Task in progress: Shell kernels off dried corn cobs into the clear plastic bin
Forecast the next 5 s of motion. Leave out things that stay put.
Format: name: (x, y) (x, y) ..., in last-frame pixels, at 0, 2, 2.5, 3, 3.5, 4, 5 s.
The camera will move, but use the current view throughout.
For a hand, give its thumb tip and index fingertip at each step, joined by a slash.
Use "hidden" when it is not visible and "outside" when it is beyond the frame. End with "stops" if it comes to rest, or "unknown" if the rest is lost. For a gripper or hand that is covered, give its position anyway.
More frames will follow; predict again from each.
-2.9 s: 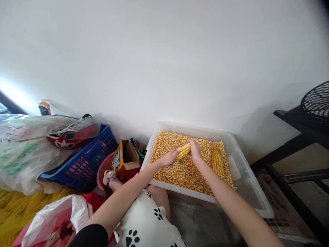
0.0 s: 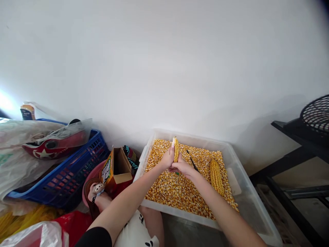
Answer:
partly shelled yellow corn cob: (176, 151) (171, 152) (172, 152) (173, 150) (172, 153) (169, 153) (171, 152)
right hand: (171, 167)/(171, 153) (167, 164)/(171, 152) (168, 164)/(170, 153) (169, 163)/(170, 154) (169, 165)/(171, 154) (165, 167)/(164, 156) (168, 164)/(167, 157)

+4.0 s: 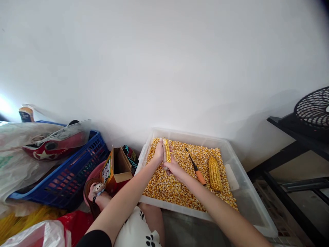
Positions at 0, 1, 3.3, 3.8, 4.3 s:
right hand: (163, 165)/(163, 154) (167, 161)/(166, 155) (169, 162)/(169, 152) (170, 163)/(169, 154) (172, 163)/(170, 151)

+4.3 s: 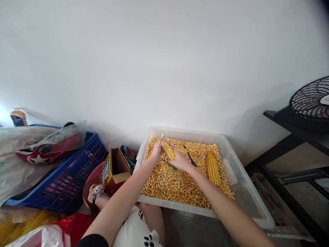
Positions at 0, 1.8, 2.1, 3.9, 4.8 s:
partly shelled yellow corn cob: (169, 150) (173, 159) (172, 153) (172, 152) (169, 153)
left hand: (163, 137)/(167, 142) (170, 143)/(167, 142) unknown
right hand: (170, 161)/(169, 149) (173, 167)/(171, 165) (170, 163)/(169, 159) (170, 161)/(169, 147) (168, 162)/(167, 150)

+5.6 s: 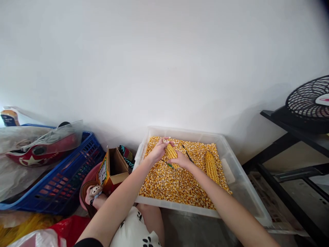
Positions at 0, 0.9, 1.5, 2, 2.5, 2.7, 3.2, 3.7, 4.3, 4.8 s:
left hand: (170, 143)/(168, 139) (171, 142)/(172, 146) (169, 139)/(173, 140) (169, 138)/(174, 141) (171, 142)/(171, 146) (172, 142)/(173, 145) (173, 144)/(174, 146) (171, 142)/(174, 143) (172, 145)/(173, 143) (171, 142)/(176, 141)

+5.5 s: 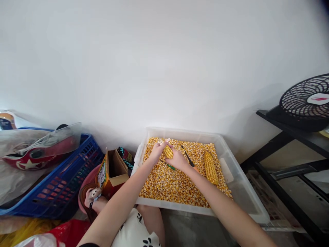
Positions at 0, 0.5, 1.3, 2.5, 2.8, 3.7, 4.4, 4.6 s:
left hand: (168, 140)/(170, 146) (168, 142)/(169, 144) (167, 142)/(164, 139) (167, 139)/(171, 144) (168, 140)/(171, 145) (166, 140)/(168, 145) (163, 139)/(164, 143) (164, 139)/(165, 143)
right hand: (167, 160)/(166, 148) (167, 160)/(166, 147) (168, 158)/(167, 146) (165, 148)/(161, 148) (170, 145)/(162, 152) (167, 147)/(162, 152) (166, 149)/(160, 153) (167, 151)/(160, 152)

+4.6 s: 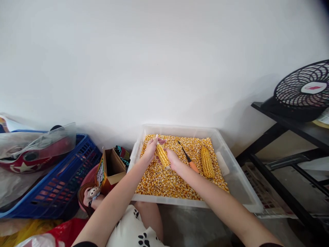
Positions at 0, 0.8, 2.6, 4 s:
left hand: (159, 136)/(160, 140) (151, 133)/(157, 137) (146, 133)/(151, 139) (147, 133)/(151, 139)

